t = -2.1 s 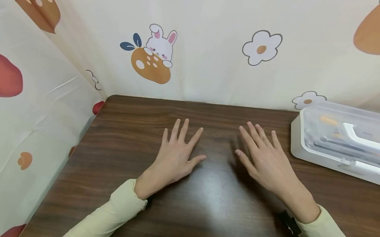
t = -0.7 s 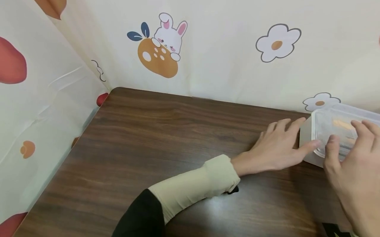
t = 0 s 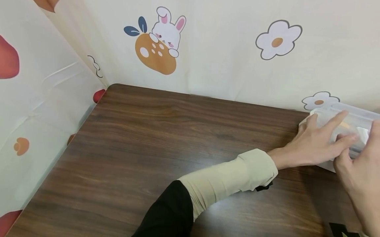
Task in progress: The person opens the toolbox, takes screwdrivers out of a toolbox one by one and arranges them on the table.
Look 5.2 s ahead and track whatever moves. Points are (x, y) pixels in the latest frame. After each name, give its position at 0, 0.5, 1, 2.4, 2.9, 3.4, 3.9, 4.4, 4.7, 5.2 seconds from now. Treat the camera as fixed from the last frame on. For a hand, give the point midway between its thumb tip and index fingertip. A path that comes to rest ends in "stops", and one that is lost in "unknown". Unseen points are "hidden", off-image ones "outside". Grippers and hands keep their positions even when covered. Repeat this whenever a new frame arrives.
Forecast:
white toolbox with clear lid: (350, 140) (353, 140) (352, 142) (329, 144) (309, 144) (284, 146) (260, 150) (241, 153) (238, 152) (237, 152)
left hand: (351, 123) (351, 125) (341, 123) (296, 120) (273, 125) (247, 135) (228, 149) (216, 160) (215, 166) (214, 166)
right hand: (362, 128) (357, 132) (344, 134) (302, 148) (284, 153) (264, 160) (247, 171) (236, 174) (237, 168) (280, 117)

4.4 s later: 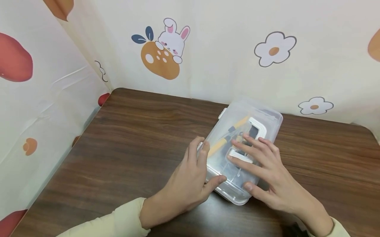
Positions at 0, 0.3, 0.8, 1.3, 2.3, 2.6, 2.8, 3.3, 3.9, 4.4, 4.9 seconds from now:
white toolbox with clear lid: (242, 150) (240, 150) (239, 150) (230, 148) (195, 145) (189, 143) stops
left hand: (218, 159) (217, 164) (216, 165) (211, 166) (176, 167) (169, 167) (168, 166) (186, 166) (203, 175) (204, 175) unknown
right hand: (237, 172) (238, 166) (277, 119) (263, 116) (224, 107) (218, 106) (217, 105) (217, 105) (220, 120) (217, 138) (218, 139)

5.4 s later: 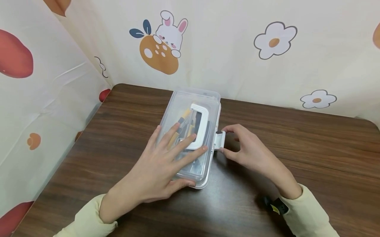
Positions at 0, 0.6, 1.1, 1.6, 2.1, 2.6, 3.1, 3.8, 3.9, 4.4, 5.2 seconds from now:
white toolbox with clear lid: (189, 137) (190, 137) (189, 136) (189, 136) (185, 138) (183, 137) (179, 136) (178, 138) (178, 138) (184, 139) (191, 139)
left hand: (201, 168) (201, 168) (202, 170) (194, 162) (165, 146) (132, 132) (95, 128) (97, 135) (99, 136) (111, 145) (124, 159)
right hand: (223, 142) (217, 147) (217, 137) (217, 137) (214, 137) (214, 137) (213, 137) (218, 139) (218, 140) (226, 141) (239, 139)

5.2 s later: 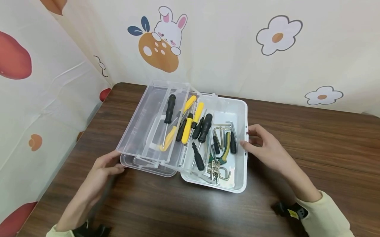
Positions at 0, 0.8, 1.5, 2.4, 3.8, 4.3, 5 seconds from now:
large black-handled screwdriver: (204, 134) (204, 134) (204, 134) (204, 134) (201, 135) (205, 133) (242, 132)
left hand: (126, 160) (127, 148) (140, 97) (144, 96) stops
right hand: (243, 137) (243, 138) (243, 138) (245, 127) (201, 138) (209, 131) (253, 131)

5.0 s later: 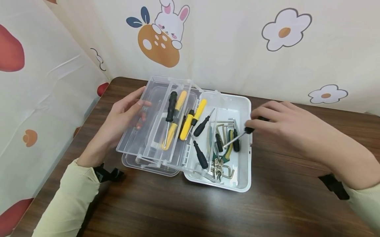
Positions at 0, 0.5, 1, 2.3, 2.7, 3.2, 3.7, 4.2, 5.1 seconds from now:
large black-handled screwdriver: (247, 130) (278, 142) (281, 151) (277, 153) (265, 155) stops
small black screwdriver: (202, 126) (202, 126) (202, 126) (202, 126) (202, 126) (202, 126) (202, 126) (194, 130) (226, 121)
left hand: (145, 94) (145, 94) (141, 99) (125, 133) stops
right hand: (259, 129) (281, 144) (282, 151) (280, 153) (276, 145) (227, 136) (200, 131) (197, 133) (231, 124)

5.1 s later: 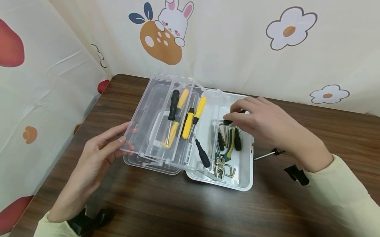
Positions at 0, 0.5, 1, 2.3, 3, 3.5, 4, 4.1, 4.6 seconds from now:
small black screwdriver: (232, 120) (260, 125) (264, 135) (260, 142) hidden hidden hidden hidden hidden
right hand: (234, 123) (260, 126) (266, 135) (260, 137) (233, 137) (223, 145) (222, 146) (222, 145) (230, 140)

